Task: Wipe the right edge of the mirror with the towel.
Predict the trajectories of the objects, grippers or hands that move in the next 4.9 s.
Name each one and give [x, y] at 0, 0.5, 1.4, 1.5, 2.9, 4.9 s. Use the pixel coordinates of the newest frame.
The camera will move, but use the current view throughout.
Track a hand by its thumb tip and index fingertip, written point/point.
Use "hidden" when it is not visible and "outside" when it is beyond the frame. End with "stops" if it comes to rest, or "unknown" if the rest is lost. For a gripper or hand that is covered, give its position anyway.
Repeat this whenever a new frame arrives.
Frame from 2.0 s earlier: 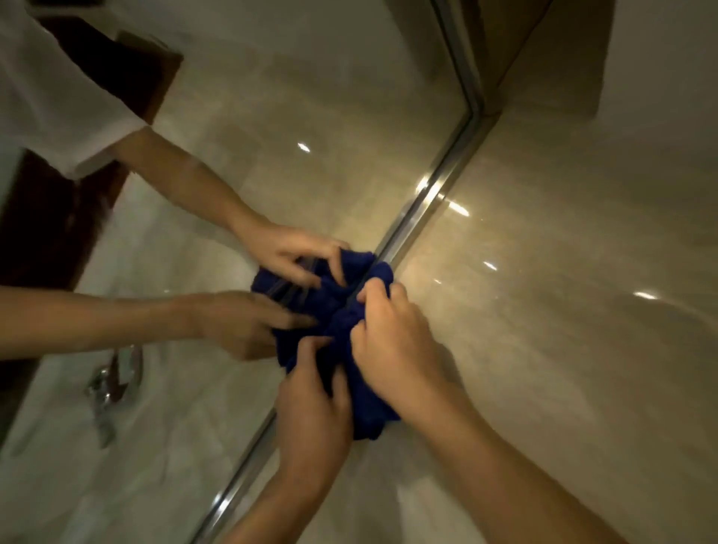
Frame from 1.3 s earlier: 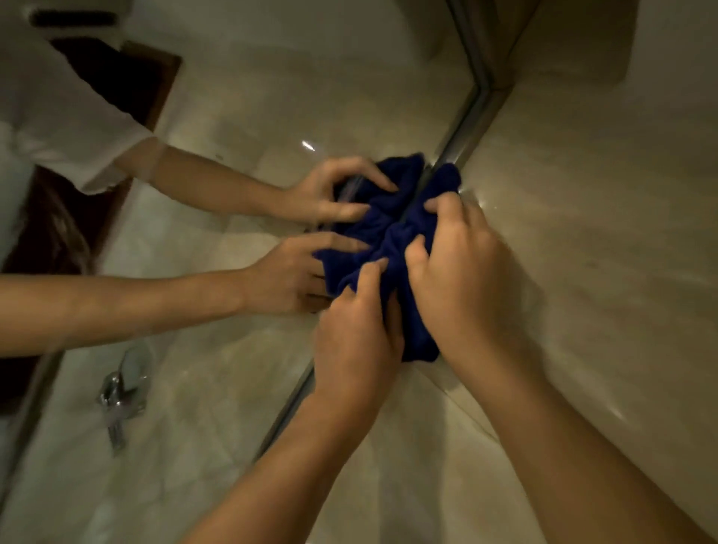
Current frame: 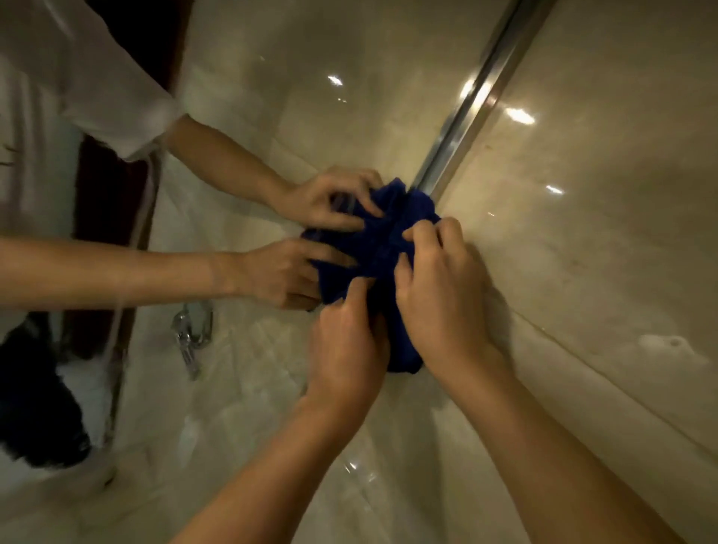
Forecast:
dark blue towel: [395, 283] [411, 286] [374, 349] [401, 304] [361, 336] [327, 397]
left hand: [374, 305]/[377, 282] [382, 297]/[382, 264] [344, 362]/[345, 324] [373, 319]/[369, 282] [338, 356]/[341, 323] unknown
right hand: [403, 262]/[408, 249] [434, 245]/[443, 211] [389, 308]/[391, 282] [424, 265]/[428, 237] [380, 304]/[375, 286] [346, 369]/[342, 347]

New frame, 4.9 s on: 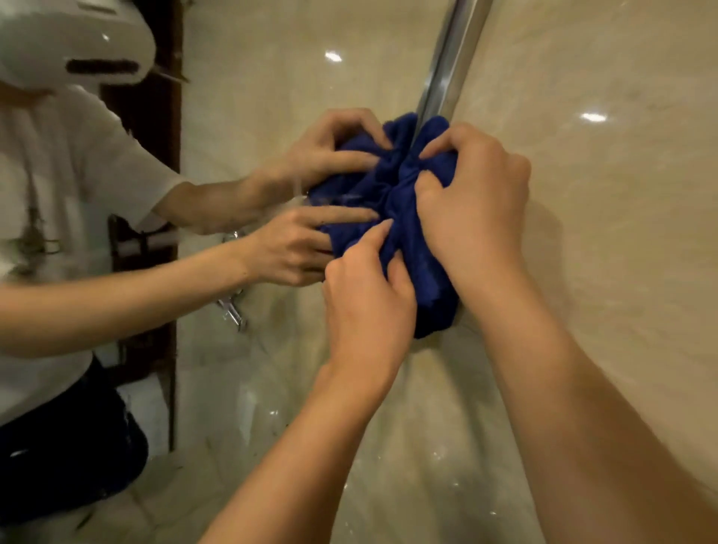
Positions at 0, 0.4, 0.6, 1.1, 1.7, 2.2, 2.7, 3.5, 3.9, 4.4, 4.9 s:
dark blue towel: [416, 229] [382, 331] [371, 366] [382, 351] [379, 309] [347, 418] [385, 308] [331, 486] [340, 431] [308, 539] [331, 451]
right hand: [439, 170]/[427, 146] [404, 278]/[392, 254] [390, 318]/[382, 293] [398, 296]/[396, 275] [395, 247]/[398, 223] [346, 394]/[349, 379] [403, 241]/[403, 219] [348, 439]/[342, 416] [358, 394]/[354, 375] [319, 505]/[315, 491] [342, 424]/[341, 410]

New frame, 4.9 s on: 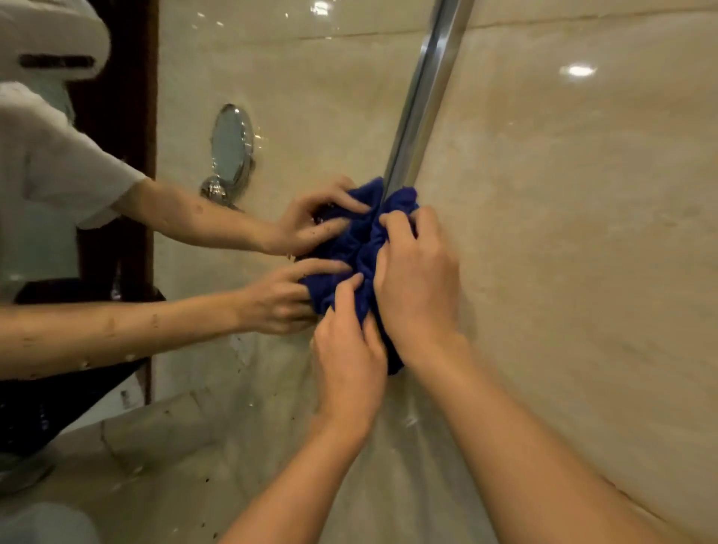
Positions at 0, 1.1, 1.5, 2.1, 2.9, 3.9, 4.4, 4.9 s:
dark blue towel: [376, 280] [364, 327] [341, 395] [326, 440] [307, 502] [296, 534] [312, 486] outside
left hand: [366, 310]/[359, 274] [352, 339]/[349, 318] [335, 416]/[332, 395] [313, 444]/[315, 427] [302, 504]/[299, 490] [297, 539]/[303, 534] [314, 498]/[320, 487] outside
right hand: [389, 243]/[388, 227] [384, 278]/[382, 262] [352, 371]/[353, 361] [343, 402]/[340, 380] [316, 488]/[312, 464] [308, 515]/[306, 486] [316, 474]/[318, 447] [304, 535]/[299, 504]

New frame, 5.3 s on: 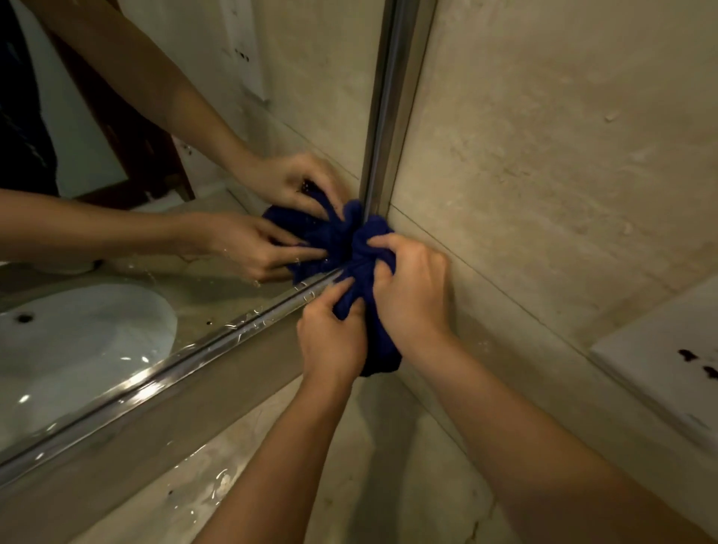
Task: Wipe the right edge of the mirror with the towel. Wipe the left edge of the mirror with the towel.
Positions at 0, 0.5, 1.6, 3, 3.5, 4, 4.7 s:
dark blue towel: [368, 295] [366, 332] [276, 459] hidden hidden hidden hidden
left hand: [358, 297]/[352, 274] [348, 329]/[347, 307] [211, 415]/[206, 403] unknown
right hand: [386, 256]/[373, 231] [383, 290]/[373, 272] [322, 395]/[330, 361] unknown

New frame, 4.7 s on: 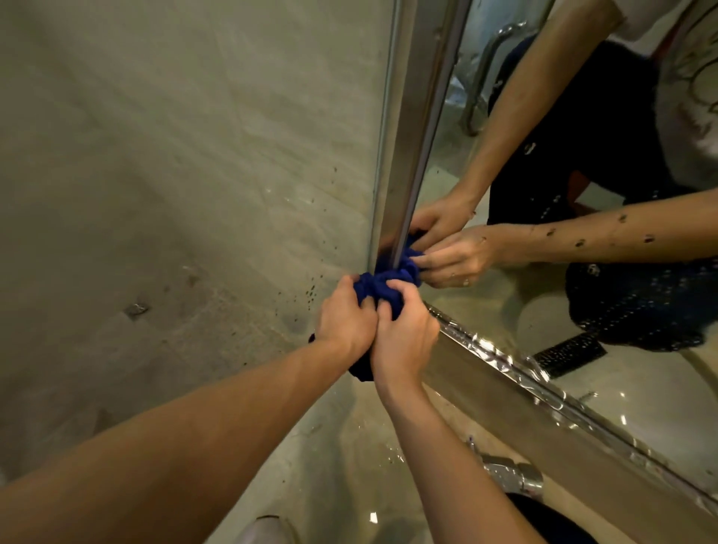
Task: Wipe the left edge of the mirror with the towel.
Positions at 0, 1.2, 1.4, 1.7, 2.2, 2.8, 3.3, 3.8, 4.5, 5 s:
dark blue towel: [374, 316] [375, 310] [384, 273] [396, 213] [377, 291] [385, 237] [382, 303] [426, 69] outside [410, 143]
left hand: [369, 294]/[363, 276] [373, 287]/[367, 265] [379, 245]/[371, 222] [400, 174]/[383, 139] [373, 269]/[377, 245] [390, 240]/[378, 178] [391, 292]/[375, 251] [441, 33]/outside outside [400, 114]/[386, 66]
right hand: [384, 303]/[388, 282] [388, 292]/[390, 271] [397, 252]/[402, 228] [428, 177]/[436, 146] [398, 265]/[400, 241] [415, 231]/[424, 203] [395, 286]/[395, 263] outside outside [438, 84]/[436, 50]

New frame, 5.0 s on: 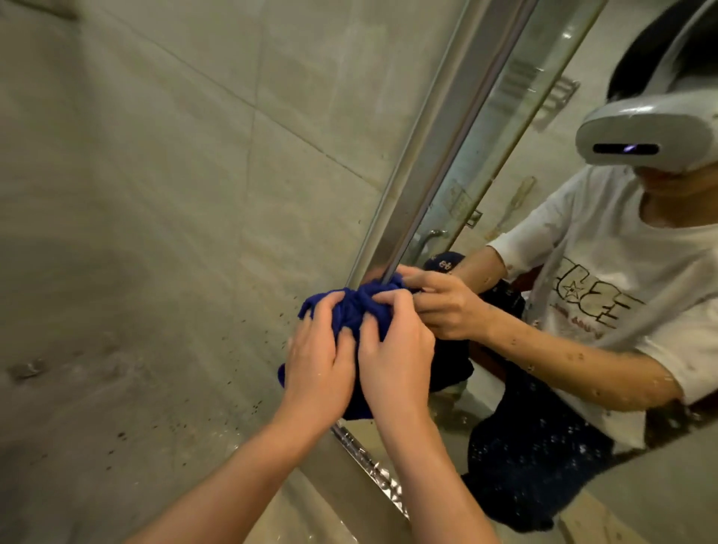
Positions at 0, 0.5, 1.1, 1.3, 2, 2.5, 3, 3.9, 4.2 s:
dark blue towel: [350, 339] [391, 263] [421, 202] [485, 96] [532, 1] [474, 88] outside outside outside
left hand: [347, 326]/[346, 291] [387, 248]/[376, 224] [425, 154]/[411, 127] [519, 10]/outside outside [498, 14]/[475, 35] outside outside outside
right hand: [370, 313]/[371, 300] [425, 233]/[422, 215] [458, 137]/[464, 127] outside outside outside outside outside unknown

